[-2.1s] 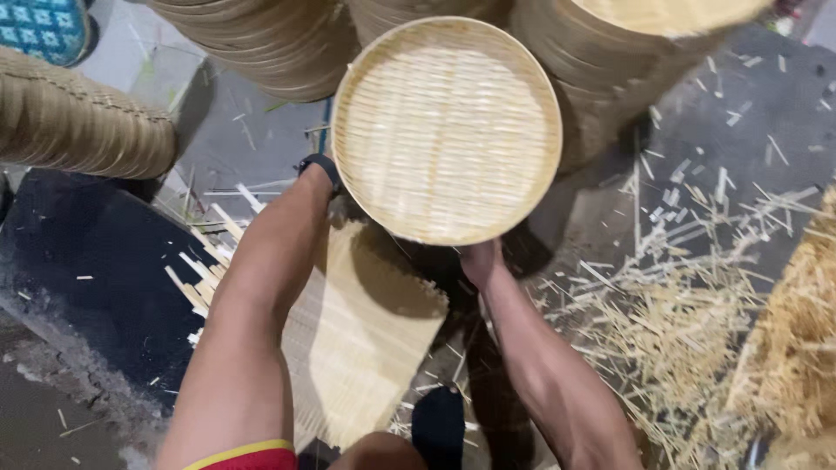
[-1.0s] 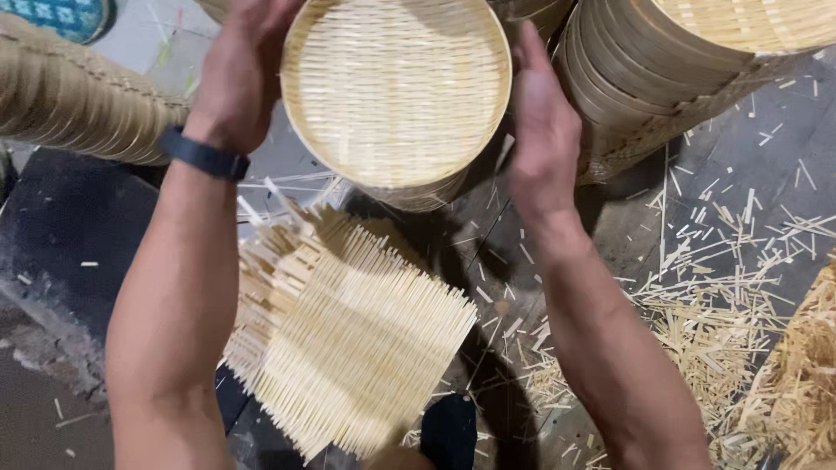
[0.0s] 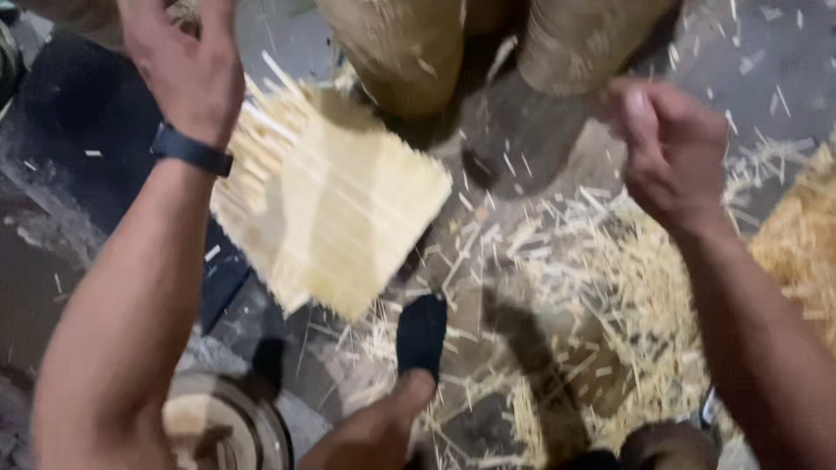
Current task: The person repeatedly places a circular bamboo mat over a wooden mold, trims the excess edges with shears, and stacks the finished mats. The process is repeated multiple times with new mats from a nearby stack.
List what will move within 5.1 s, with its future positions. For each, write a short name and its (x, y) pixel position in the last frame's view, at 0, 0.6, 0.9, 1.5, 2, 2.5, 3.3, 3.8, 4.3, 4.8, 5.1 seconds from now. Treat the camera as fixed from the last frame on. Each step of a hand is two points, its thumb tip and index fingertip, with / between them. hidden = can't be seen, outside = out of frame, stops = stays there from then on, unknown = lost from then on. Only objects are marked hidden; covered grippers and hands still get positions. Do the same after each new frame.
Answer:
square woven bamboo mat: (350, 215) (344, 174) (302, 186) (239, 200) (574, 387) outside (599, 355) (597, 348) (602, 344) (604, 360) (604, 360)
round wooden mold: (669, 448) (669, 448) (669, 448) (669, 448) (669, 448) (687, 426) hidden hidden hidden hidden hidden
left hand: (217, 13)/(197, 6) (345, 204)/(340, 209) (241, 227)/(257, 210) (207, 186)/(223, 181) (389, 349)/(399, 329) outside (508, 366)/(555, 366) (523, 305)/(514, 291) (522, 300)/(510, 285) (514, 262)/(499, 236) (529, 264)/(518, 236)
right hand: (636, 94)/(614, 92) outside outside outside outside (654, 404)/(706, 402) (641, 374)/(602, 354) (612, 358)/(614, 350) (687, 399)/(699, 395) outside outside

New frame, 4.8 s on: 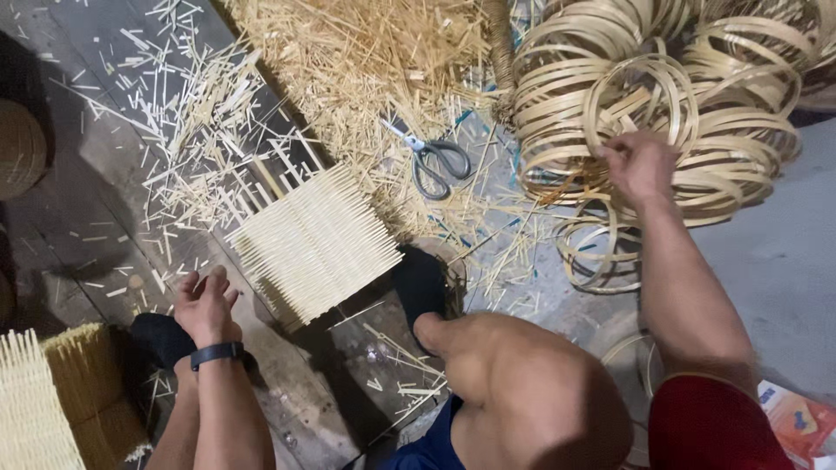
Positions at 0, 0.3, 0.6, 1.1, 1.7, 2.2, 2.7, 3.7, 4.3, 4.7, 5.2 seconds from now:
thin bamboo ring: (640, 107) (648, 118) (636, 113) (302, 258) (320, 351) (238, 245) (283, 274) (314, 255) (320, 251) stops
left hand: (219, 275)/(197, 275) (204, 270)/(179, 267) (235, 226)/(227, 217) (218, 216)/(248, 210) (195, 230)/(278, 246) (200, 260)/(180, 240) (200, 245)/(200, 267) (269, 272)/(265, 270) (273, 269)/(268, 267) stops
right hand: (596, 147)/(608, 141) (621, 160)/(631, 153) (573, 142)/(567, 141) (296, 226)/(260, 181) (268, 286)/(240, 284) (282, 179)/(290, 194) (308, 189)/(351, 208) (354, 217)/(354, 209) (362, 218)/(362, 211) (362, 219)/(365, 211) (361, 225)/(362, 216)

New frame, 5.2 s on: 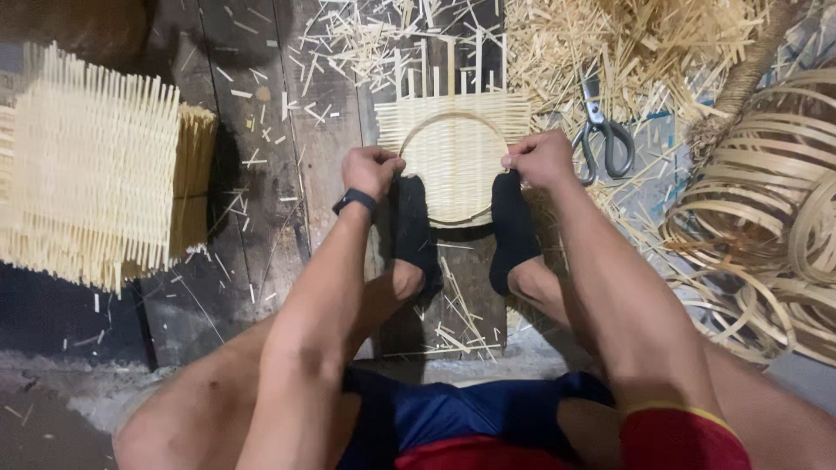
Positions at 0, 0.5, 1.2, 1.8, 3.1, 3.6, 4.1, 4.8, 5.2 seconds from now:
square woven bamboo mat: (452, 159) (470, 154) (455, 163) (458, 162) (509, 138) (522, 152) (523, 180) (481, 133) (484, 135)
round wooden mold: hidden hidden hidden hidden (459, 160) (464, 164) (466, 167) (479, 185) (470, 180)
grey-handled metal shears: (601, 131) (601, 131) (601, 131) (601, 131) (601, 219) (568, 191) (523, 158) (523, 152) (514, 154)
left hand: (399, 165)/(393, 161) (449, 119)/(449, 117) (443, 116)/(442, 119) (456, 131)/(437, 114) (485, 193)/(455, 128) (482, 208)/(475, 144) (485, 204)/(464, 145) (459, 217)/(499, 166) (479, 210)/(459, 154)
right hand: (501, 165)/(507, 157) (426, 227)/(431, 172) (452, 138)/(459, 106) (541, 72)/(534, 73) (580, 241)/(590, 238) (562, 214)/(588, 212) (545, 175)/(562, 162) (554, 175)/(569, 157) (551, 168)/(565, 149)

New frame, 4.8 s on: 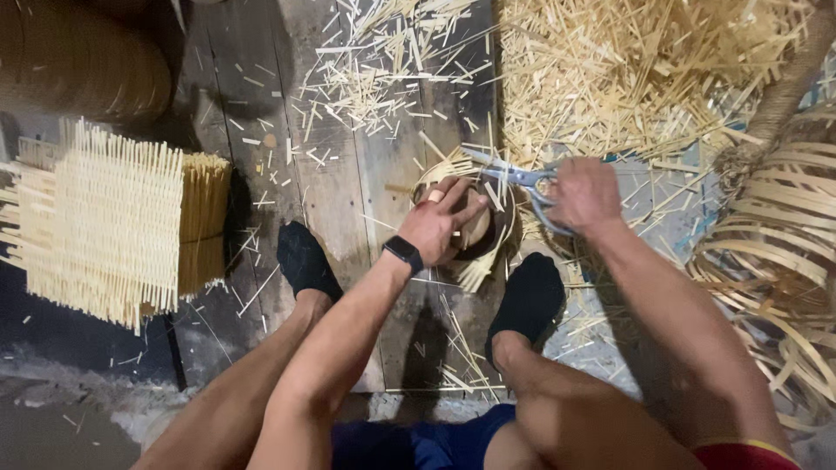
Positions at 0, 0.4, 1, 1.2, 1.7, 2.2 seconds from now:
square woven bamboo mat: (460, 172) (463, 175) (439, 180) (443, 179) (407, 174) (440, 162)
round wooden mold: (468, 219) (459, 215) (456, 218) (457, 222) (445, 210) (444, 211)
left hand: (450, 251)/(486, 202) (469, 244)/(446, 190) (444, 250)/(462, 203) (450, 259)/(466, 208) (459, 240)/(440, 196) (469, 244)/(435, 187)
right hand: (555, 205)/(573, 185) (551, 198)/(567, 177) (544, 195)/(564, 178) (550, 199)/(557, 182) (537, 203)/(551, 185) (544, 193)/(558, 181)

